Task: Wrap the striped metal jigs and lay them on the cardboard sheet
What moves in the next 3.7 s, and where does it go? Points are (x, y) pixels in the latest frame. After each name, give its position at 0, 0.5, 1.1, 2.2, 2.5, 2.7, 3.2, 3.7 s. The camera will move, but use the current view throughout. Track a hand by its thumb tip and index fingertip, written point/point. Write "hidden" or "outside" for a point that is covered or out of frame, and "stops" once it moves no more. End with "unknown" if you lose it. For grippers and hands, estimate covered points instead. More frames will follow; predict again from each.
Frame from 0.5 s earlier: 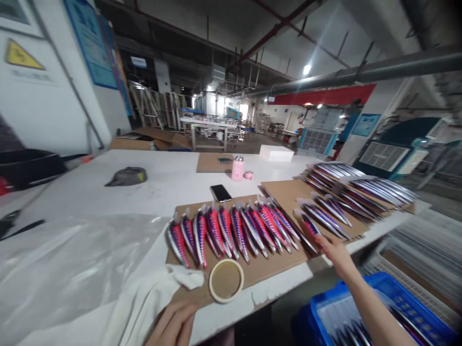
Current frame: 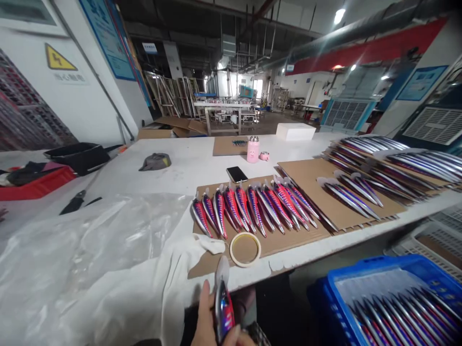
pink and purple striped jig: (294, 251) (224, 341) (230, 338) (225, 337) (224, 337) (224, 339) (226, 337) (226, 335)

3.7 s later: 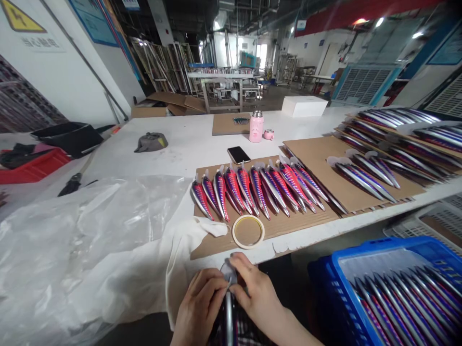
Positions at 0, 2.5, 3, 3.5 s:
roll of masking tape: (248, 231) (246, 232) (246, 275) (265, 279)
pink and purple striped jig: (229, 312) (282, 176) stops
left hand: (223, 287)/(226, 291) (205, 257)/(209, 252) (226, 284)/(229, 292) (235, 295)/(238, 286)
right hand: (237, 287)/(226, 272) (249, 252)/(241, 249) (243, 300)/(237, 291) (256, 284)/(251, 295)

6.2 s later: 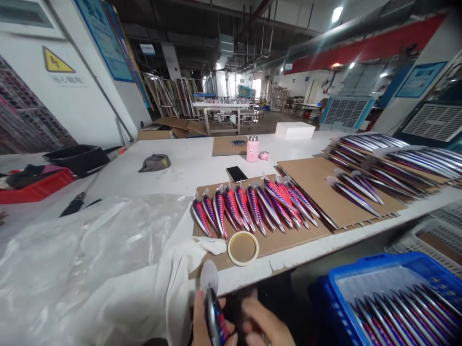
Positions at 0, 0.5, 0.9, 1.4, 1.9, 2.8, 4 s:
pink and purple striped jig: (290, 250) (221, 337) (222, 334) (221, 338) (220, 341) (218, 337) (216, 337)

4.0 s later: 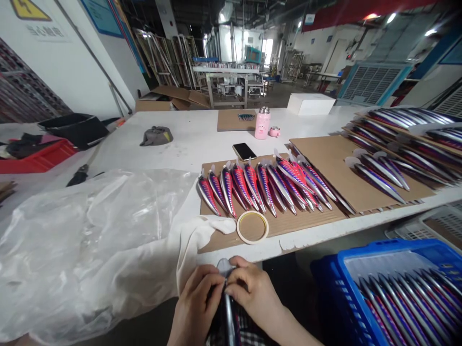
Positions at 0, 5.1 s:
roll of masking tape: (252, 226) (266, 255)
left hand: (219, 283)/(222, 286) (240, 261)/(238, 270)
right hand: (229, 287)/(228, 293) (262, 266)/(257, 277)

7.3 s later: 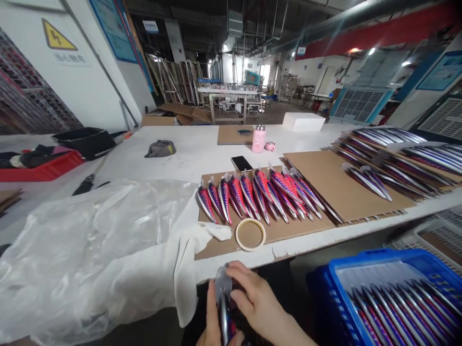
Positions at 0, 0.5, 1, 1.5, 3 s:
pink and purple striped jig: (224, 315) (236, 311) (236, 308) (238, 310) (238, 306)
right hand: (240, 295)/(225, 277) (240, 297)/(229, 267) (242, 288)/(232, 295) stops

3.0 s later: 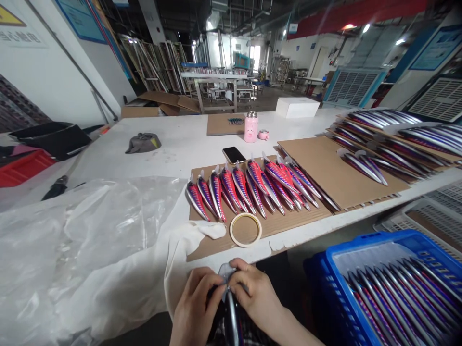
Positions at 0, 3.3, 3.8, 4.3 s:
roll of masking tape: (245, 229) (242, 237) (254, 257) (265, 265)
right hand: (236, 285)/(229, 295) (244, 256)/(241, 261) (245, 282)/(240, 268) (256, 279)/(252, 287)

